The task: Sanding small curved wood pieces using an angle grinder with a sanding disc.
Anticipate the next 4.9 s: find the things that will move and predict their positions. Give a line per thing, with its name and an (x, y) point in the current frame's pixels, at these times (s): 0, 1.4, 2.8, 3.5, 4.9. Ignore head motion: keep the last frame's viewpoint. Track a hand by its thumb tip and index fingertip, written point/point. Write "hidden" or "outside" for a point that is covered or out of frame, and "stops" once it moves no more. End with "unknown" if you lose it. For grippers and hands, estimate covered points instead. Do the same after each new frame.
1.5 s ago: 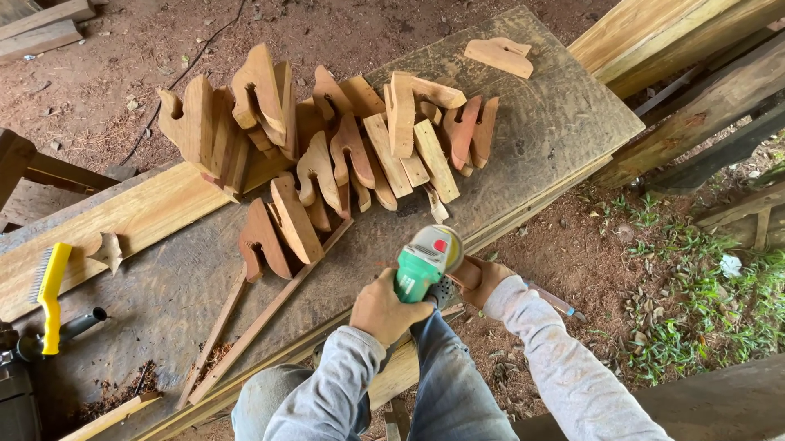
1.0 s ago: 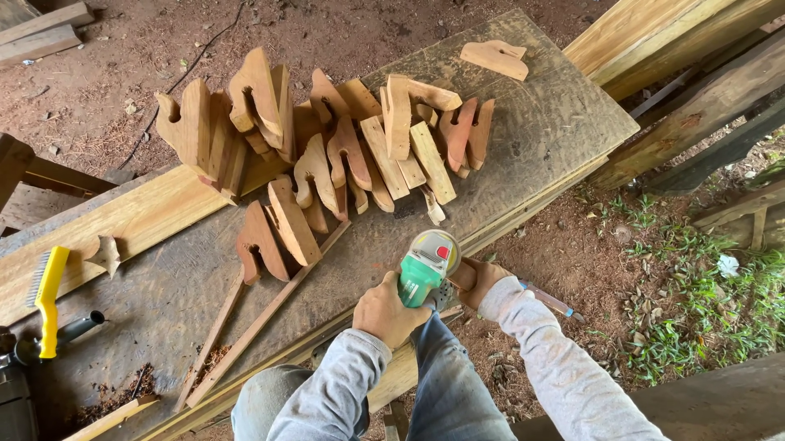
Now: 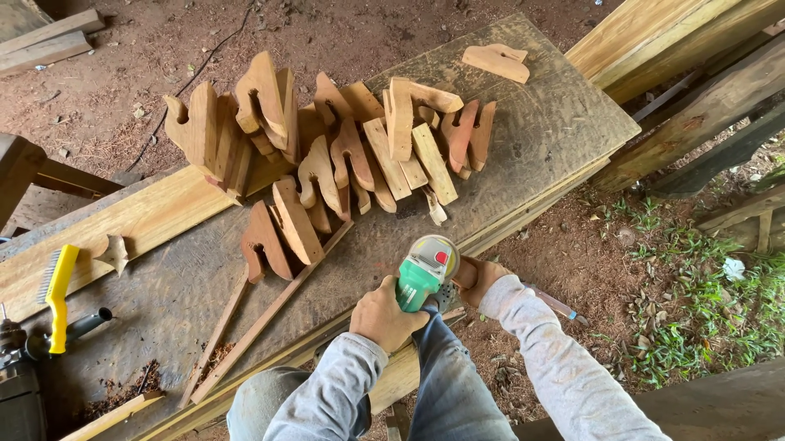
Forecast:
green angle grinder with sanding disc: (420, 276) (310, 246) (279, 282) (375, 435) (339, 322)
reddish curved wood piece: (464, 273) (376, 264) (459, 314) (527, 438) (393, 295)
left hand: (426, 317)/(401, 287) (349, 269)/(325, 269) (333, 319)/(285, 304) outside (355, 371)/(344, 344)
right hand: (460, 291)/(456, 264) (413, 269)/(437, 218) (442, 329)/(469, 307) (509, 422)/(514, 385) (394, 296)/(401, 285)

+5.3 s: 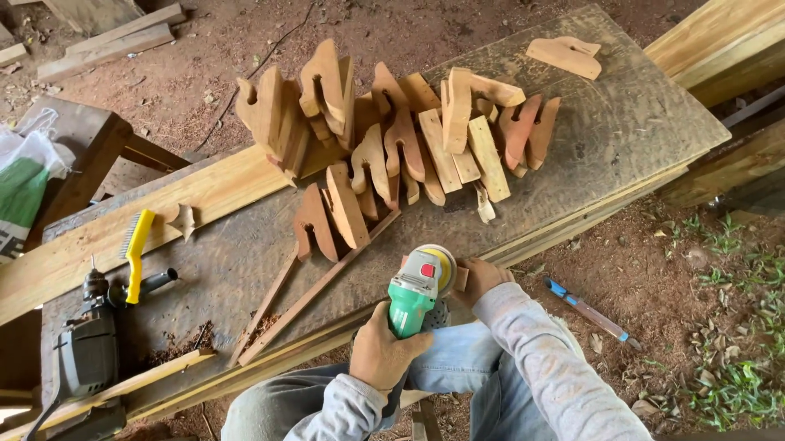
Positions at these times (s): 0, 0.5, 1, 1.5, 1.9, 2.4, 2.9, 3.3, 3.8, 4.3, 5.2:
green angle grinder with sanding disc: (412, 295) (388, 289) (402, 295) (381, 286) (392, 289) (388, 285) (380, 280) (404, 285) (390, 281) stops
reddish curved wood piece: (459, 278) (447, 278) (451, 274) (441, 273) (454, 274) (445, 281) (442, 277) (453, 278) (449, 278) (448, 274) (453, 271)
left hand: (426, 340)/(405, 315) (410, 326)/(385, 304) (421, 335)/(389, 315) (408, 323)/(382, 307) (416, 324)/(393, 306) (408, 321)/(381, 301) (401, 316)/(372, 300) (419, 322)/(393, 302) (405, 316)/(379, 299) stops
right hand: (453, 284)/(458, 272) (453, 288)/(447, 264) (449, 288)/(457, 265) (450, 293)/(460, 268) (444, 291)/(461, 261) (446, 296)/(449, 271) (425, 298)/(427, 267) (440, 291)/(441, 272) (435, 294)/(428, 269) (427, 296)/(419, 252) (437, 293)/(426, 265)

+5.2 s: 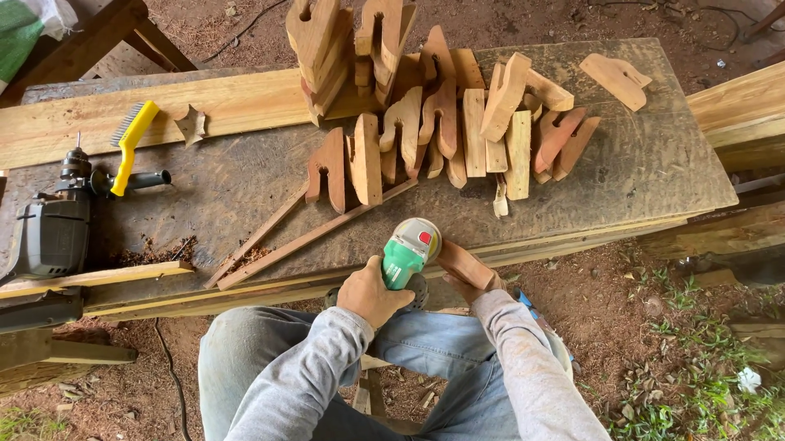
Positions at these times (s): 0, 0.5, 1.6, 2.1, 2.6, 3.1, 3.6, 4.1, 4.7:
green angle grinder with sanding disc: (402, 258) (388, 251) (397, 255) (401, 258) (396, 253) (400, 254) (405, 256) (429, 270) (415, 264)
reddish curved wood piece: (464, 263) (456, 263) (462, 275) (460, 276) (455, 277) (453, 281) (458, 279) (461, 290) (457, 280)
left hand: (409, 297)/(385, 274) (397, 288)/(369, 271) (413, 291)/(384, 275) (408, 297)/(381, 267) (407, 286)/(396, 272) (411, 288)/(402, 273) (413, 293)/(390, 273) (435, 309)/(411, 279) (417, 300)/(392, 273)
right hand: (434, 281)/(430, 251) (429, 281)/(420, 246) (450, 293)/(441, 264) (444, 289)/(449, 259) (441, 284)/(442, 253) (439, 291)/(445, 262) (444, 289)/(448, 256) (443, 289)/(446, 270) (445, 290)/(449, 268)

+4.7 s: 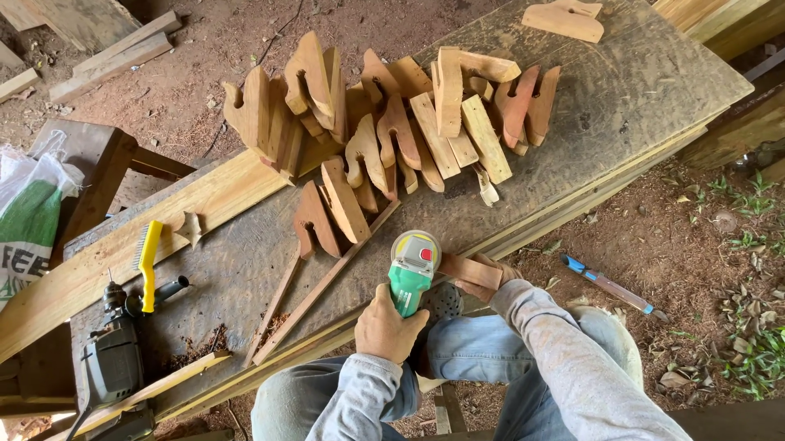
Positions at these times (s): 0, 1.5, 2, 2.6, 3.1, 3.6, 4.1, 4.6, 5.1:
green angle grinder with sanding disc: (408, 279) (408, 277) (393, 279) (427, 288) (404, 278) (403, 276) (404, 278) (387, 274) (386, 275)
left hand: (421, 313)/(390, 296) (425, 313)/(394, 291) (417, 311)/(384, 300) (435, 326)/(406, 303) (426, 313)/(395, 297) (428, 312)/(396, 297) (425, 313)/(393, 298) (410, 307)/(379, 297) (407, 307)/(380, 293)
right hand: (461, 285)/(458, 263) (465, 286)/(475, 271) (463, 282)/(463, 275) (460, 279)/(459, 275) (449, 288)/(460, 270) (455, 293)/(464, 277) (464, 295)/(468, 274) (463, 284)/(446, 262) (470, 267)/(453, 250)

